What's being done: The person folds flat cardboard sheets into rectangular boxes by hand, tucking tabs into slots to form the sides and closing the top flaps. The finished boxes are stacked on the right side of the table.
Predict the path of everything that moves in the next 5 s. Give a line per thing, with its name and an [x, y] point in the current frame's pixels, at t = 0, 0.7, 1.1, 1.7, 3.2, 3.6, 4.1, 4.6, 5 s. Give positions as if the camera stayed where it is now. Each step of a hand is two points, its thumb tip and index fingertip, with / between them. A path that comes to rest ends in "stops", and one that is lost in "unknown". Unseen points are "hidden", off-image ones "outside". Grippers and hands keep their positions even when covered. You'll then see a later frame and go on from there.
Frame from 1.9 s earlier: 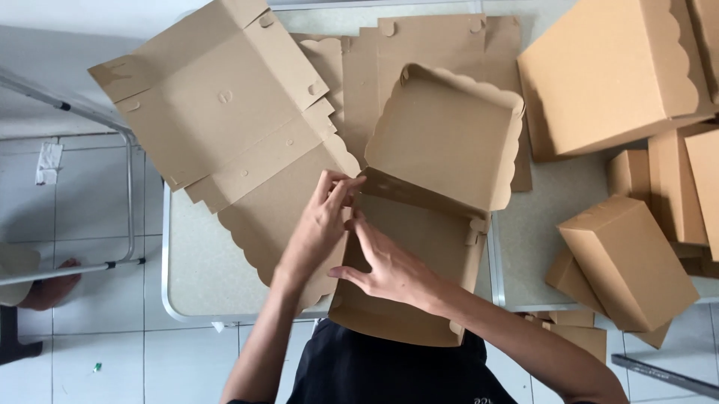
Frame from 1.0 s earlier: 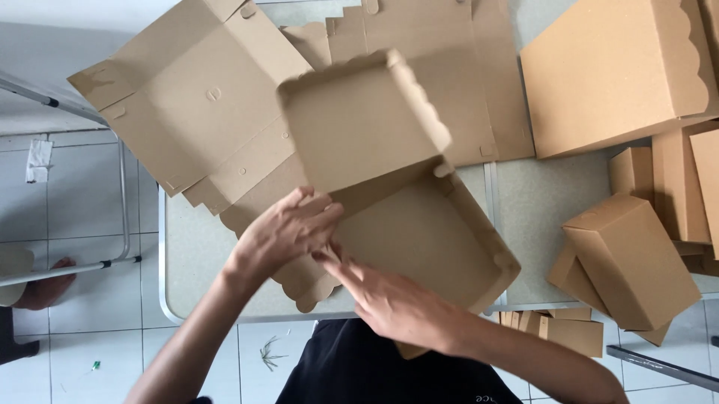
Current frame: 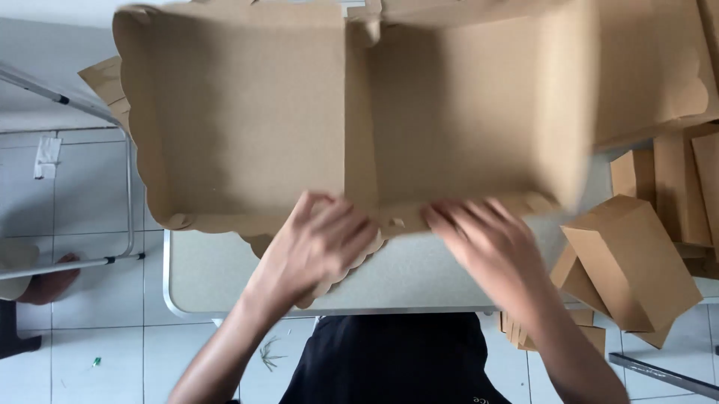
brown cardboard box with scalloped lid: [359, 118] [367, 148] [369, 149] [373, 149] [385, 149] stops
left hand: [347, 217]/[357, 237] [390, 211]/[393, 209] [393, 215]/[396, 213] [403, 213]/[399, 210] [419, 213]/[412, 213] [417, 216]/[419, 202] [417, 218]/[415, 214] [409, 226]/[414, 229] [410, 211]/[411, 217]
right hand: [458, 227]/[429, 211] [433, 203]/[425, 203] [427, 210]/[420, 211] [435, 205]/[433, 207] [426, 205]/[435, 211] [424, 197]/[432, 197] [428, 202]/[431, 203] [428, 211]/[431, 209] [434, 207]/[428, 208]

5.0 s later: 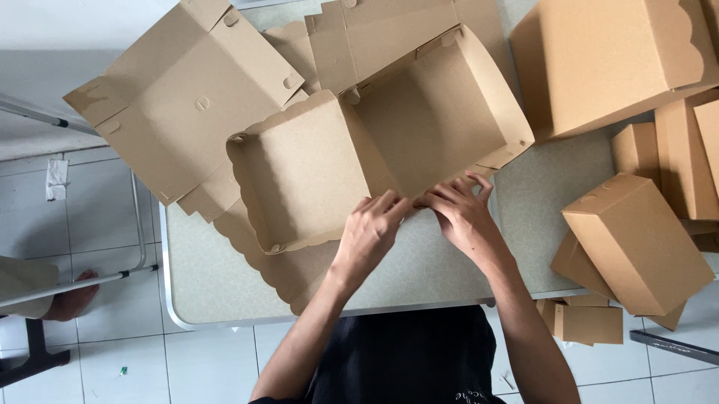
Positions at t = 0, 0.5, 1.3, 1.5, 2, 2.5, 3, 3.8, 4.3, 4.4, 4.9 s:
brown cardboard box with scalloped lid: [373, 144] [377, 144] [375, 145] [376, 144] [384, 149] [387, 155] [371, 168] [382, 163] stops
left hand: [402, 210]/[404, 216] [410, 228]/[416, 230] [399, 204]/[397, 204] [411, 201]/[408, 195] [420, 196]/[420, 209] [440, 242]/[432, 211] [414, 218]/[416, 224] [429, 200]/[424, 200] [412, 221]/[408, 219] [415, 212]/[411, 211] [428, 202]/[423, 200]
right hand: [427, 204]/[421, 206] [437, 201]/[424, 203] [443, 207]/[437, 213] [444, 213]/[432, 217] [442, 217]/[426, 215] [451, 207]/[440, 209] [440, 218]/[432, 212] [443, 208]/[468, 193] [442, 207]/[463, 192] stops

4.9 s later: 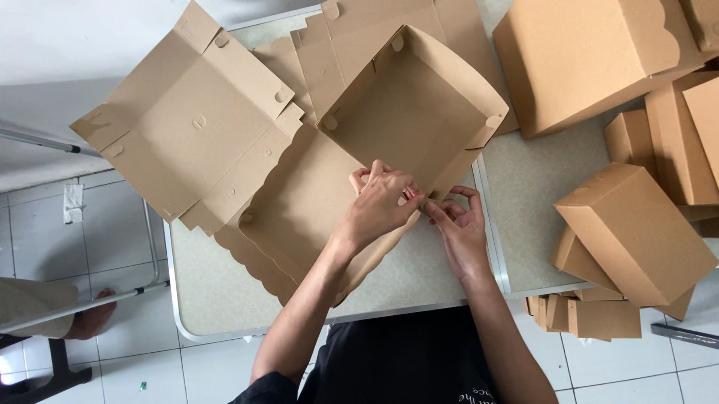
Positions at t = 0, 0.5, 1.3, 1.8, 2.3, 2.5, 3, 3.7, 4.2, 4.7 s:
brown cardboard box with scalloped lid: [371, 166] [373, 166] [375, 166] [372, 167] [361, 172] [360, 170] [355, 167] [348, 170] [348, 167] [348, 163]
left hand: [419, 203]/[415, 201] [425, 202]/[421, 199] [426, 205]/[423, 204] [427, 206]/[424, 205] [399, 226]/[413, 218] [384, 224]/[405, 222] [379, 225]/[399, 222] [371, 223]/[393, 219] [366, 232]/[391, 223] [364, 229]/[385, 219]
right hand: [428, 206]/[450, 187] [433, 200]/[450, 188] [447, 202]/[441, 199] [433, 200]/[434, 199] [423, 208]/[421, 202] [420, 208]/[418, 202] [420, 211]/[407, 205] [412, 207]/[409, 212] [412, 209]/[404, 207] [403, 207]/[400, 206]

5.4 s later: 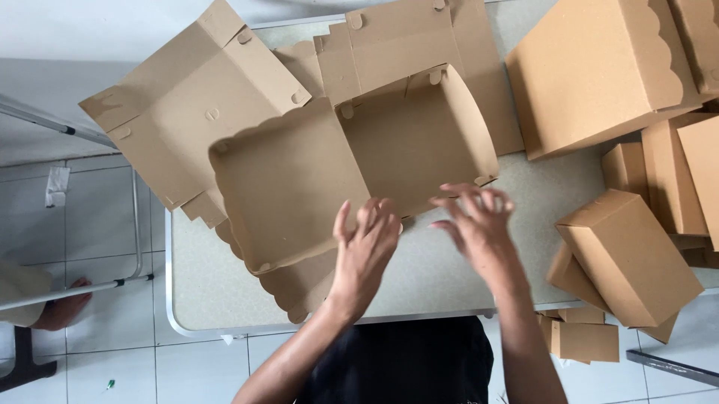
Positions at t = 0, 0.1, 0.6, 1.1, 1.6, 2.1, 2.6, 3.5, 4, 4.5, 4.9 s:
brown cardboard box with scalloped lid: [355, 166] [354, 168] [351, 167] [401, 157] [394, 156] [401, 150] [392, 143] [374, 159] [410, 196] [411, 201] [414, 177]
left hand: [366, 233]/[389, 222] [373, 262]/[401, 243] [368, 248]/[321, 214] [393, 233]/[387, 194] [386, 194]/[384, 161] [377, 228]/[340, 176] [354, 225]/[328, 177] [281, 179]/[293, 175] [301, 180]/[295, 158] [361, 271]/[334, 207] [357, 238]/[349, 212]
right hand: [433, 223]/[435, 205] [445, 223]/[450, 188] [448, 206]/[462, 200] [547, 205]/[507, 171] [448, 186]/[442, 155] [435, 228]/[477, 164] [407, 242]/[440, 172] [508, 214]/[505, 209] [479, 254]/[492, 218] [480, 265]/[483, 247] [468, 234]/[480, 202]

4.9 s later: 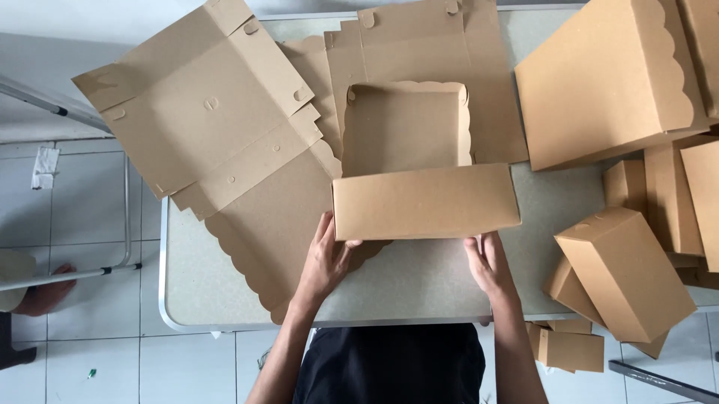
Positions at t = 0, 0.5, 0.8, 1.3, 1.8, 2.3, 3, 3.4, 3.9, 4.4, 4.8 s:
brown cardboard box with scalloped lid: [418, 180] [415, 161] [418, 155] [416, 145] [419, 183] [417, 187] [422, 184] [418, 191] stops
left hand: [360, 239]/[352, 212] [349, 212]/[347, 186] [349, 197]/[337, 171] [349, 178]/[342, 165] [368, 208]/[353, 168] [355, 165]/[346, 141] [358, 157]/[342, 131] [356, 150]/[355, 145] [348, 141]/[352, 144] [359, 130]/[356, 140] [366, 137]/[371, 129]
right hand: [468, 239]/[481, 207] [468, 209]/[472, 180] [469, 198]/[482, 167] [464, 187]/[479, 163] [464, 215]/[486, 173] [496, 175]/[503, 145] [485, 137]/[479, 117] [481, 129]/[478, 121] [476, 130]/[469, 136] [469, 123]/[470, 142] [456, 121]/[456, 138]

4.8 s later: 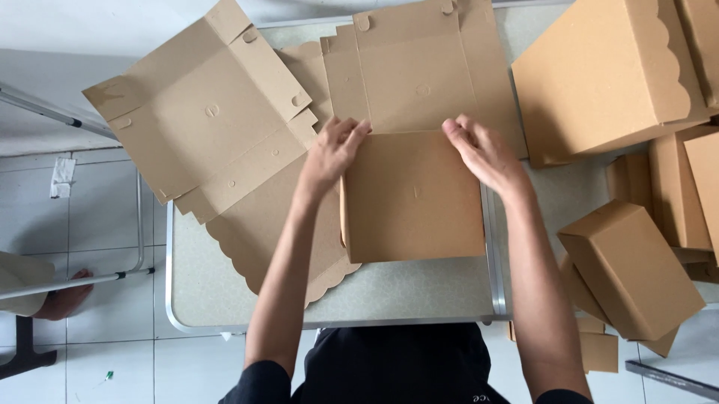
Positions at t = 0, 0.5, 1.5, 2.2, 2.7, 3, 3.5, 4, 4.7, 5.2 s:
brown cardboard box with scalloped lid: [413, 196] [409, 194] [409, 194] [411, 196] [410, 210] [399, 224] [401, 234] [402, 230] [408, 200] [420, 212]
left hand: [362, 141]/[367, 133] [386, 135]/[377, 124] [359, 139]/[367, 136] [433, 153]/[416, 139] [432, 166]/[416, 156] [440, 208]/[436, 197] [464, 252]/[420, 179] [464, 220]/[416, 179] [379, 173]/[378, 119] [390, 191]/[397, 170]
right hand: [451, 123]/[454, 140] [438, 129]/[448, 141] [436, 130]/[451, 141] [462, 133]/[472, 145] [462, 154]/[466, 135] [453, 198]/[483, 141] [479, 256]/[506, 195] [485, 212]/[505, 162] [514, 206]/[507, 174] [499, 180]/[494, 182]

